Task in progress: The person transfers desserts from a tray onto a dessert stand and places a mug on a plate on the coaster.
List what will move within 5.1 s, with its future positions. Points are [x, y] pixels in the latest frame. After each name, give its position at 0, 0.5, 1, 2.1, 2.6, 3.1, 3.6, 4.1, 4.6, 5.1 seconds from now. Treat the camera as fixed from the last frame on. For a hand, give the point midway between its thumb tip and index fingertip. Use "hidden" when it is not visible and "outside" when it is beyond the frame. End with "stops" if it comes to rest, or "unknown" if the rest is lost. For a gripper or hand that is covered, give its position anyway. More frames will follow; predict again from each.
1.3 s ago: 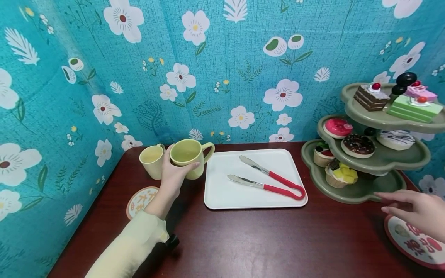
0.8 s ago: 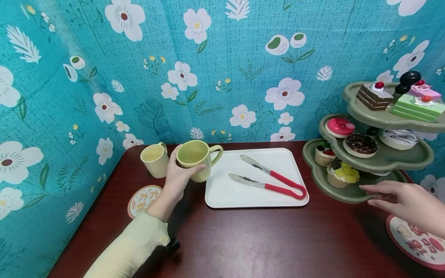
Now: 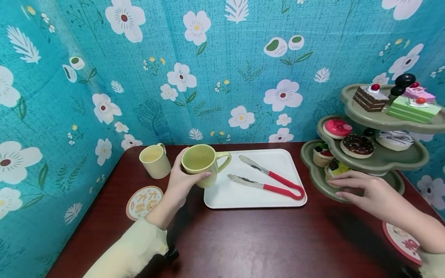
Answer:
large olive-green mug: [200, 164] [203, 168] [208, 172] [231, 188] [244, 198] [252, 201] [256, 201] [257, 201] [258, 199] [273, 189]
left hand: [203, 160] [204, 163] [210, 167] [234, 184] [246, 193] [256, 198] [260, 197] [260, 197] [260, 194] [246, 196]
right hand: [341, 191] [316, 192] [304, 193] [294, 194] [289, 200] [286, 210] [285, 211] [285, 211] [286, 207] [304, 197]

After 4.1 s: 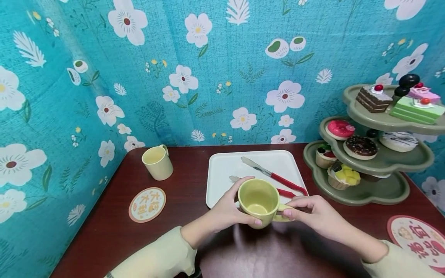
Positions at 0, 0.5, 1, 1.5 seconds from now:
large olive-green mug: [259, 202] [260, 201] [275, 190] [301, 187]
left hand: [262, 199] [262, 196] [248, 198] [226, 193]
right hand: [287, 213] [288, 209] [306, 199] [335, 197]

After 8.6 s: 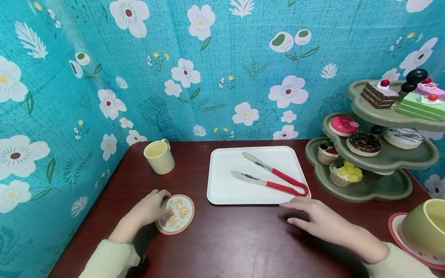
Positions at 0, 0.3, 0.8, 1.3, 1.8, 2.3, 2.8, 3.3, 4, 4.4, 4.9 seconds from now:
round orange-rimmed coaster with orange characters: [175, 214] [186, 216] [198, 223] [212, 226] [217, 228] [227, 231] [232, 235] [241, 238] [265, 241] [276, 242] [293, 242]
left hand: [175, 206] [183, 210] [195, 215] [206, 219] [209, 225] [220, 232] [224, 234] [235, 237] [238, 229] [237, 218] [235, 211]
right hand: [289, 216] [277, 217] [265, 222] [258, 227] [248, 226] [242, 222] [244, 221] [253, 223] [275, 226] [286, 227] [304, 226]

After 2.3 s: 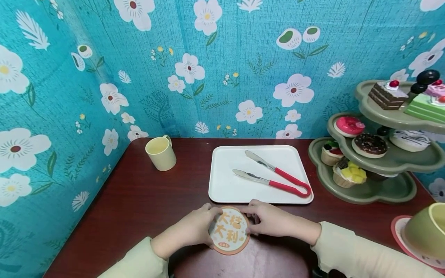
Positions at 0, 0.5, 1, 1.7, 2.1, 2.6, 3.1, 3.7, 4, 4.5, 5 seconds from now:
round orange-rimmed coaster with orange characters: [229, 230] [234, 234] [243, 237] [267, 241] [278, 242] [295, 243] [310, 241] [326, 238] [331, 237] stops
left hand: [222, 231] [226, 233] [237, 237] [241, 228] [240, 218] [238, 210] [231, 202] [219, 194] [210, 190] [192, 179] [179, 173]
right hand: [245, 221] [247, 220] [255, 223] [278, 226] [289, 227] [306, 226] [321, 223] [338, 222] [345, 222] stops

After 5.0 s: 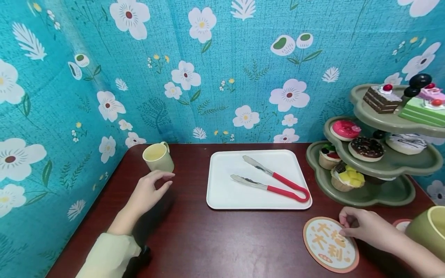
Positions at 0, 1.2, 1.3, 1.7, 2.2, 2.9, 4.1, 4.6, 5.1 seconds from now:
round orange-rimmed coaster with orange characters: [331, 244] [344, 242] [345, 242] [348, 241] stops
left hand: [176, 179] [150, 166] [149, 164] [148, 157] [154, 157] [160, 154] [163, 153] [165, 152] [167, 151]
right hand: [346, 228] [360, 226] [361, 227] [364, 226] unknown

